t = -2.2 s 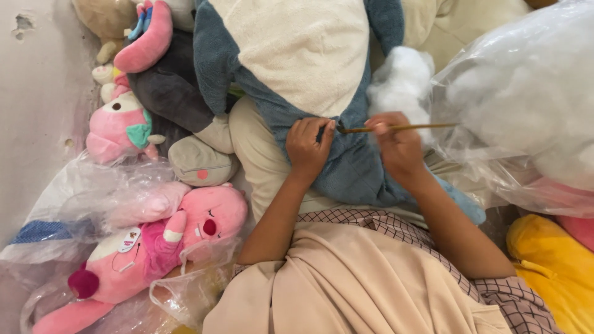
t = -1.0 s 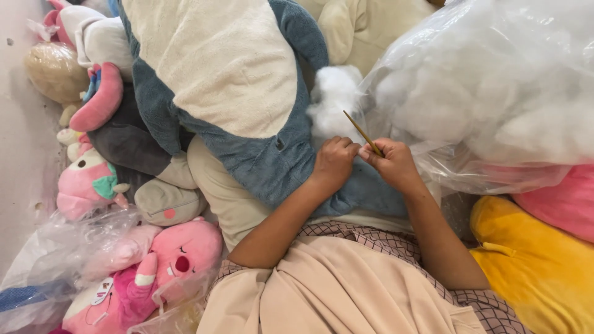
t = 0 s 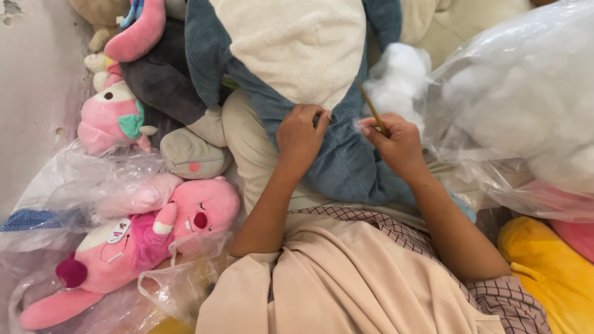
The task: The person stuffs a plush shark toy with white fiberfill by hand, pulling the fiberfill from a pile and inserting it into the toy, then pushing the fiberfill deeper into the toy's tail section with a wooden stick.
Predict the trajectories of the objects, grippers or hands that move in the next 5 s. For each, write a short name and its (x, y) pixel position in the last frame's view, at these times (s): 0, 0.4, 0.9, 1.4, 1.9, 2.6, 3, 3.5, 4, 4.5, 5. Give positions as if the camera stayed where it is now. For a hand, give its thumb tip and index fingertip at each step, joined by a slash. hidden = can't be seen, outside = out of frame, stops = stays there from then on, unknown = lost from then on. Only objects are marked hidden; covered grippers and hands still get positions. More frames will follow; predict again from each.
thin wooden stick: (376, 115) (324, 106) (413, 107) (362, 131) (357, 150) (373, 136) (377, 116) (367, 128) (370, 118) (364, 134) (472, 108)
left hand: (328, 114)/(323, 115) (320, 109)/(321, 115) (318, 108)/(321, 115) (318, 107)/(320, 115) (317, 107)/(320, 112) (320, 108)/(322, 112) (325, 113)/(326, 116) (324, 113)/(325, 116) (325, 113)/(325, 116) (325, 113)/(324, 116) (330, 111)/(327, 111)
right hand: (363, 131)/(363, 122) (332, 119)/(328, 100) (393, 112)/(376, 100) (347, 127)/(341, 119) (336, 134)/(330, 128) (353, 128)/(344, 112) (352, 115)/(344, 129) (343, 122)/(340, 124) (345, 118)/(343, 126) (336, 126)/(330, 125) (455, 93)/(441, 118)

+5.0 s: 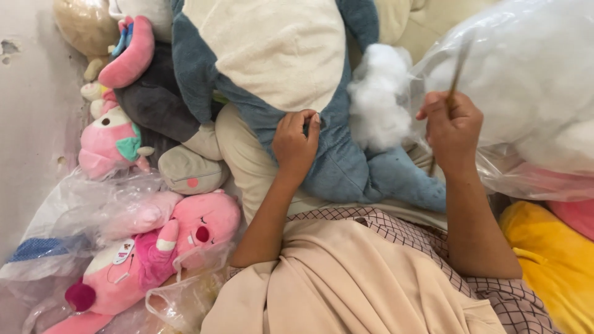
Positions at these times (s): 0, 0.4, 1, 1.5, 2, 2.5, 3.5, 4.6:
thin wooden stick: (450, 100) (411, 109) (459, 100) (415, 100) (413, 103) (411, 101) (386, 100) (368, 109)
clump of white fiberfill: (381, 96) (381, 96) (398, 92) (390, 88) stops
left hand: (315, 116)/(313, 116) (345, 99)/(353, 79) (377, 108)/(387, 82) (377, 119)/(380, 103) (382, 116)/(378, 110) (385, 122)/(380, 101) (370, 110)/(372, 115) (338, 126)/(346, 112)
right hand: (432, 88)/(422, 112) (401, 132)/(412, 122) (432, 112)/(444, 98) (408, 113)/(408, 100) (407, 117)/(408, 104) (403, 117)/(408, 101) (376, 120)/(378, 100) (349, 115)/(349, 109)

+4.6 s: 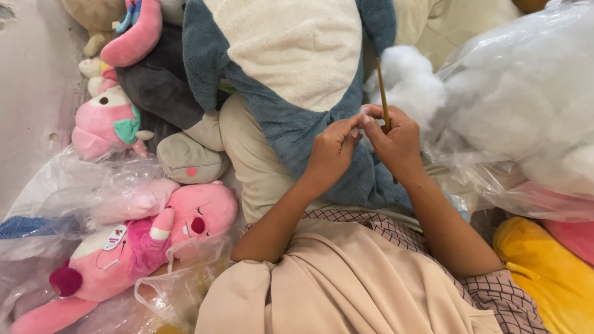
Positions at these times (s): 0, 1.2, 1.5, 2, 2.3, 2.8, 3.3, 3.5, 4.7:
thin wooden stick: (385, 113) (410, 107) (391, 127) (364, 136) (365, 139) (383, 119) (359, 125) (351, 125) (412, 127)
left hand: (353, 128)/(363, 114) (316, 115)/(316, 119) (316, 117)/(316, 120) (319, 119)/(320, 122) (321, 121)/(321, 123) (320, 120)/(321, 124) (323, 122)/(323, 125) (323, 124)/(323, 127) (386, 148)/(389, 122)
right hand: (365, 118)/(365, 112) (395, 105)/(372, 100) (370, 123)/(358, 123) (342, 133)/(341, 126) (340, 130)/(339, 124) (355, 119)/(352, 116) (336, 129)/(339, 128) (329, 130)/(333, 133) (406, 142)/(408, 140)

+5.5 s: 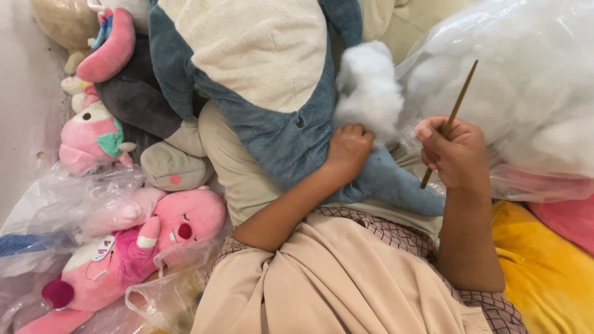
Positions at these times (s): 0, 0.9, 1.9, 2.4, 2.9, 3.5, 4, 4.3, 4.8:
thin wooden stick: (450, 122) (286, 112) (332, 116) (328, 128) (323, 122) (375, 103) (407, 106) (404, 103) (449, 115)
left hand: (368, 145)/(364, 145) (284, 116)/(285, 122) (282, 115)/(285, 120) (283, 114)/(286, 119) (288, 117)/(289, 122) (291, 117)/(289, 122) (373, 126)/(378, 112) (382, 122)/(392, 111) (379, 134)/(384, 124)
right hand: (422, 128)/(421, 131) (303, 124)/(295, 103) (308, 116)/(304, 116) (302, 124)/(299, 120) (301, 125)/(302, 128) (358, 102)/(348, 111) (387, 129)/(399, 116) (394, 122)/(394, 123) (420, 124)/(425, 121)

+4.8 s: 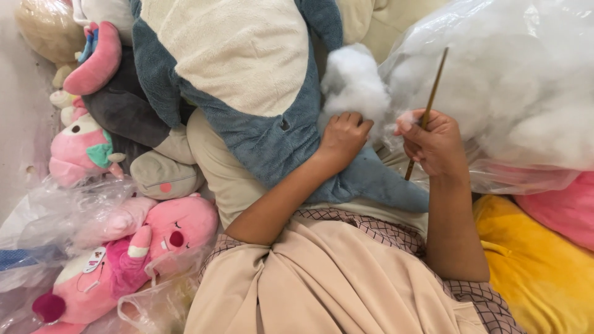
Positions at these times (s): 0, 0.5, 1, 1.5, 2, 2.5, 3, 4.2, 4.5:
thin wooden stick: (428, 112) (328, 105) (273, 105) (347, 85) (326, 107) (354, 105) (338, 112) (333, 119) (317, 134)
left hand: (365, 134)/(369, 124) (281, 124)/(269, 123) (267, 117)/(271, 124) stops
right hand: (400, 123)/(405, 120) (320, 126)/(322, 116) (285, 124)/(282, 112) (329, 88)/(310, 88) (299, 110)/(298, 114) (323, 103)/(319, 112) (314, 108)/(308, 113) (306, 116)/(302, 117) (292, 130)/(287, 128)

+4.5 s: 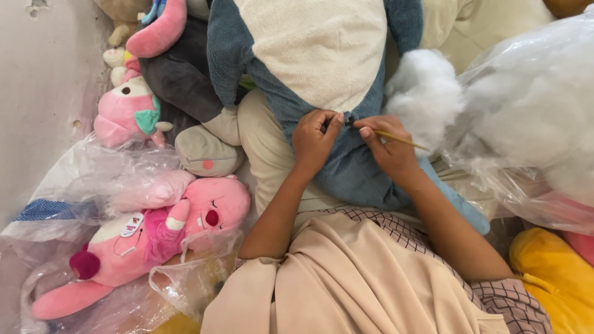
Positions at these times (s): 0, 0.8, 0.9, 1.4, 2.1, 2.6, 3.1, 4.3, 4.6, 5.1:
thin wooden stick: (390, 136) (496, 117) (475, 125) (428, 122) (425, 127) (496, 138) (372, 99) (402, 129) (398, 131) (410, 151)
left hand: (341, 113)/(340, 119) (365, 118)/(362, 108) (386, 125)/(385, 110) (403, 146)/(420, 131) (410, 150)/(413, 147) (407, 163)/(412, 143) (348, 123)/(339, 122) (337, 116)/(338, 119) stops
right hand: (363, 128)/(357, 125) (480, 113)/(466, 123) (449, 128)/(454, 132) (418, 149)/(420, 143) (418, 149)/(418, 146) (462, 140)/(464, 137) (366, 126)/(368, 120) (378, 124)/(371, 123) (372, 126)/(366, 125) (391, 139)/(378, 138)

